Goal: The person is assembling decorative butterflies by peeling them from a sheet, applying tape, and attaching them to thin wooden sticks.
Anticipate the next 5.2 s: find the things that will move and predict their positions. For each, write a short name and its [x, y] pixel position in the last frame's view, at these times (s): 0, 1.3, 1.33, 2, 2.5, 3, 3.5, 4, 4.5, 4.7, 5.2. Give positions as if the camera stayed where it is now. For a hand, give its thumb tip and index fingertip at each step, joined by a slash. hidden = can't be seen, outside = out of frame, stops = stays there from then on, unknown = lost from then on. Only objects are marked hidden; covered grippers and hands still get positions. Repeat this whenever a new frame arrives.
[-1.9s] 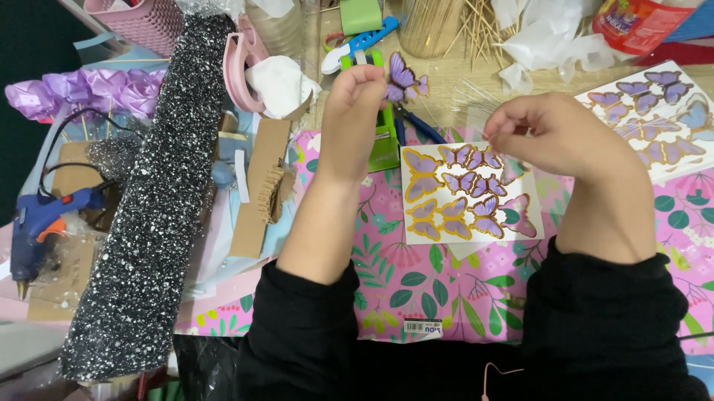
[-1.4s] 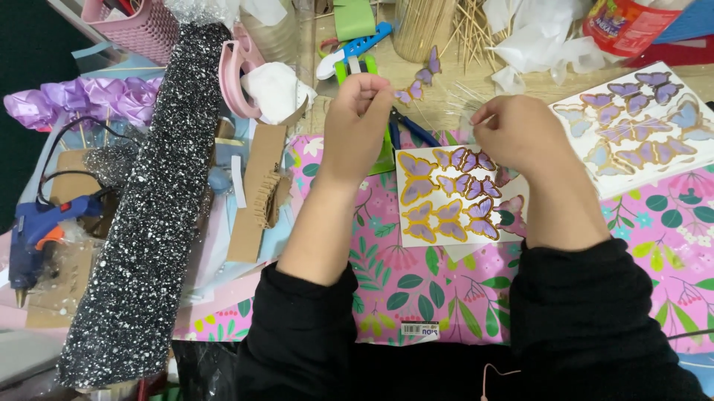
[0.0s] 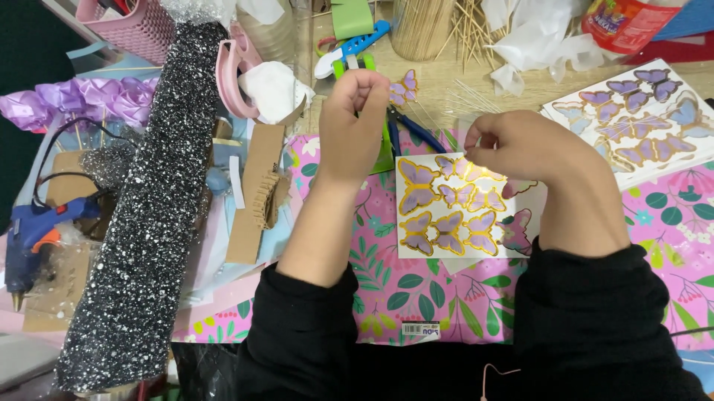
white sheet of purple butterflies: [471, 205] [422, 109] [429, 111] [443, 192] [434, 195] [431, 202] [430, 204] [433, 191] [441, 190] stops
large purple paper butterfly: [418, 186] [452, 48] [463, 55] [486, 161] [470, 163] [465, 166] [464, 165] [466, 154] [470, 154] stops
left hand: [382, 87]/[389, 91] [384, 88]/[387, 83] [390, 92]/[395, 86] [446, 133]/[435, 128] [435, 124]/[431, 117] [440, 133]/[446, 127] [436, 132]/[440, 126] [436, 131]/[433, 105] [440, 159]/[449, 107] [440, 157]/[450, 104] [445, 153]/[442, 99]
right hand: [477, 154]/[471, 159] [496, 77]/[482, 83] [506, 70]/[486, 75] [472, 137]/[465, 123] [451, 152]/[447, 143] [448, 157]/[446, 150] [448, 155]/[440, 153] [459, 150]/[446, 137] [462, 144]/[449, 134] [461, 150]/[447, 137] [462, 133]/[458, 136]

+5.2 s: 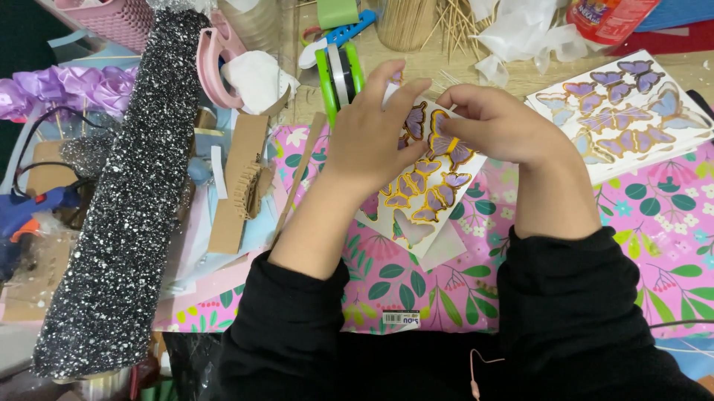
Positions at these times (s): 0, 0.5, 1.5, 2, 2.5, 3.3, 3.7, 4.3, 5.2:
left hand: [425, 143]/[420, 89] [434, 131]/[422, 132] [441, 130]/[426, 140] [442, 136]/[426, 141] [444, 135]/[428, 145] [443, 139]/[430, 148] [442, 138]/[430, 147] [437, 136]/[425, 151] [433, 132]/[421, 144]
right hand: [441, 123]/[437, 126] [454, 94]/[445, 106] [450, 98]/[456, 111] [451, 99]/[458, 113] [453, 102]/[461, 116] [454, 106]/[459, 120] [453, 107]/[456, 121] [450, 102]/[455, 121] [456, 112]/[451, 123]

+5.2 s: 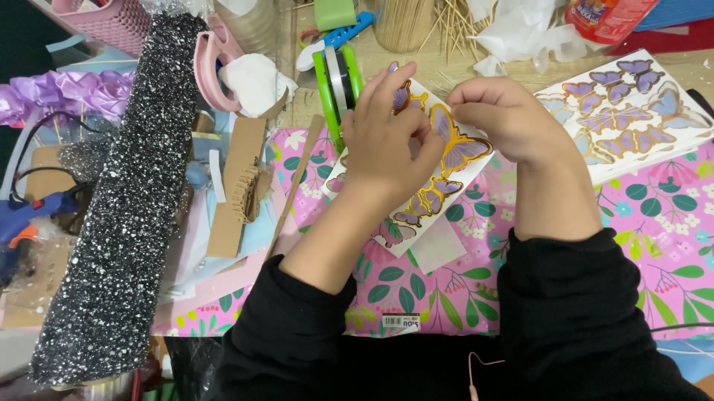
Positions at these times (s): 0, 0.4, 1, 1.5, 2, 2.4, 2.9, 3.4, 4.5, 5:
white sheet of purple butterflies: [417, 175] [418, 173] [418, 174] [431, 176] [428, 190] [417, 187] stops
large purple paper butterfly: [456, 140] [457, 141] [455, 143] [446, 151] [451, 135] [414, 134] [410, 124] [371, 73] [407, 123] [420, 102]
left hand: [432, 133]/[419, 145] [433, 135]/[421, 144] [433, 138]/[420, 149] [422, 139]/[409, 151] [423, 127]/[416, 135] [400, 118]/[422, 125] [366, 81]/[442, 112] [370, 83]/[376, 109] [417, 115]/[405, 134] [416, 110]/[408, 122]
right hand: [455, 112]/[450, 124] [454, 116]/[449, 125] [454, 117]/[455, 127] [470, 108]/[481, 115] [461, 129]/[468, 134] [455, 87]/[450, 68] [435, 103]/[437, 102] [454, 77]/[439, 70] [423, 118]/[417, 112] [437, 96]/[439, 97]

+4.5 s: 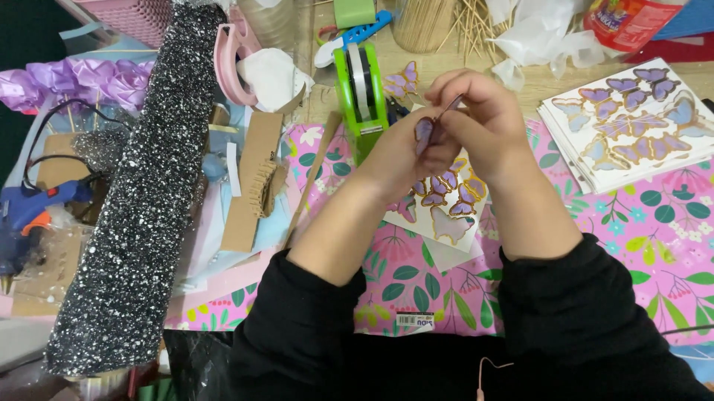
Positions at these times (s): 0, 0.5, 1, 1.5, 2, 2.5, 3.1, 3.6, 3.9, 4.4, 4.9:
large purple paper butterfly: [435, 123] [447, 102] [439, 92] [409, 100] [416, 104] [426, 98] [430, 100] [431, 100] [423, 88] [433, 92] [438, 90]
thin white stick: hidden hidden hidden hidden hidden hidden [473, 91] [483, 83] [503, 48] [440, 117] [443, 114]
left hand: [447, 115]/[434, 133] [445, 110]/[435, 122] [435, 95]/[443, 96] [406, 98]/[411, 74] [420, 94]/[427, 80] [414, 87]/[429, 88] [418, 91]/[427, 86] [421, 91]/[430, 88] [419, 91]/[427, 74] [428, 96]/[432, 85] [437, 99]/[442, 102]
right hand: [449, 118]/[445, 112] [463, 96]/[464, 98] [449, 90]/[450, 98] [496, 77]/[483, 77] [482, 110]/[477, 112] [485, 98]/[485, 99] [473, 103]/[478, 89] [466, 93]/[478, 87] [510, 64]/[506, 70] [456, 122]/[444, 124] [451, 122]/[443, 125]

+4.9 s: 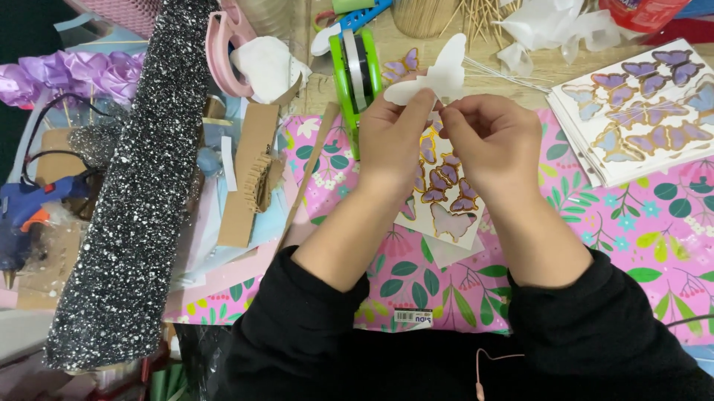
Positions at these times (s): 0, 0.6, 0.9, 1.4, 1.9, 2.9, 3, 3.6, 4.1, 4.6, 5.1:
large purple paper butterfly: [433, 79] [428, 85] [413, 76] [401, 70] [397, 68] [466, 147] [467, 148] [473, 141] [471, 138] [474, 130] [480, 129]
thin white stick: [440, 105] [436, 111] [433, 112] [423, 114] [425, 139] [508, 155] [509, 157] [506, 145] [499, 139] [504, 136] [509, 137]
left hand: [432, 89]/[437, 93] [430, 97]/[428, 84] [416, 88]/[414, 82] [402, 80]/[402, 73] [399, 77]/[402, 74] [476, 165]/[470, 102] [478, 168]/[471, 103] [472, 161]/[469, 134] [472, 161]/[462, 153] [465, 151]/[465, 150] [461, 154]/[471, 150]
right hand: [449, 113]/[441, 116] [452, 116]/[435, 124] [447, 123]/[421, 131] [429, 143]/[414, 148] [429, 166]/[427, 168] [484, 158]/[478, 148] [484, 160]/[479, 156] [495, 141]/[482, 150] [494, 135]/[482, 145] [493, 134]/[484, 137] [495, 139]/[490, 139]

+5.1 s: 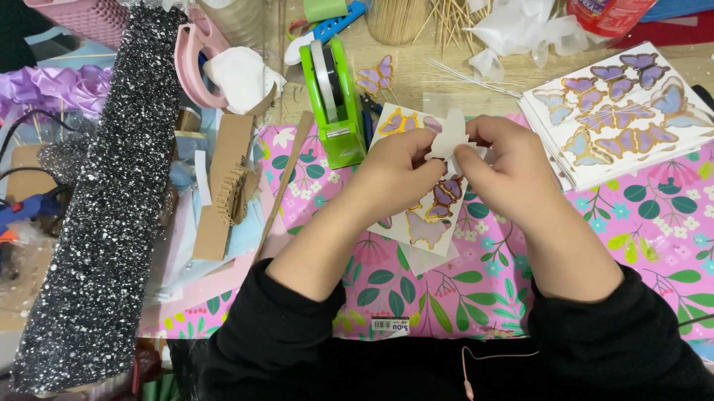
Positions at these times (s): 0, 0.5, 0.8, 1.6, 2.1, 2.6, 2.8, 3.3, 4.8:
large purple paper butterfly: [450, 138] [448, 139] [448, 140] [448, 140] [445, 139] [447, 141] [446, 141] [311, 66] [241, 60]
thin white stick: [477, 146] [476, 147] [475, 147] [474, 148] [475, 147] [476, 150] [470, 149] [398, 125] hidden
left hand: [432, 163]/[443, 158] [438, 164]/[443, 159] [437, 165]/[444, 160] [437, 162]/[440, 161] [435, 157]/[434, 161] [437, 158]/[434, 166] [437, 159]/[432, 169] [306, 91]/[316, 96] [243, 67]/[258, 68]
right hand: [464, 148]/[460, 148] [463, 147]/[460, 149] [465, 149]/[458, 150] [464, 150]/[458, 149] [464, 148]/[456, 142] [462, 152]/[455, 145] [473, 138]/[454, 139] [436, 152]/[428, 158] [338, 126]/[338, 141]

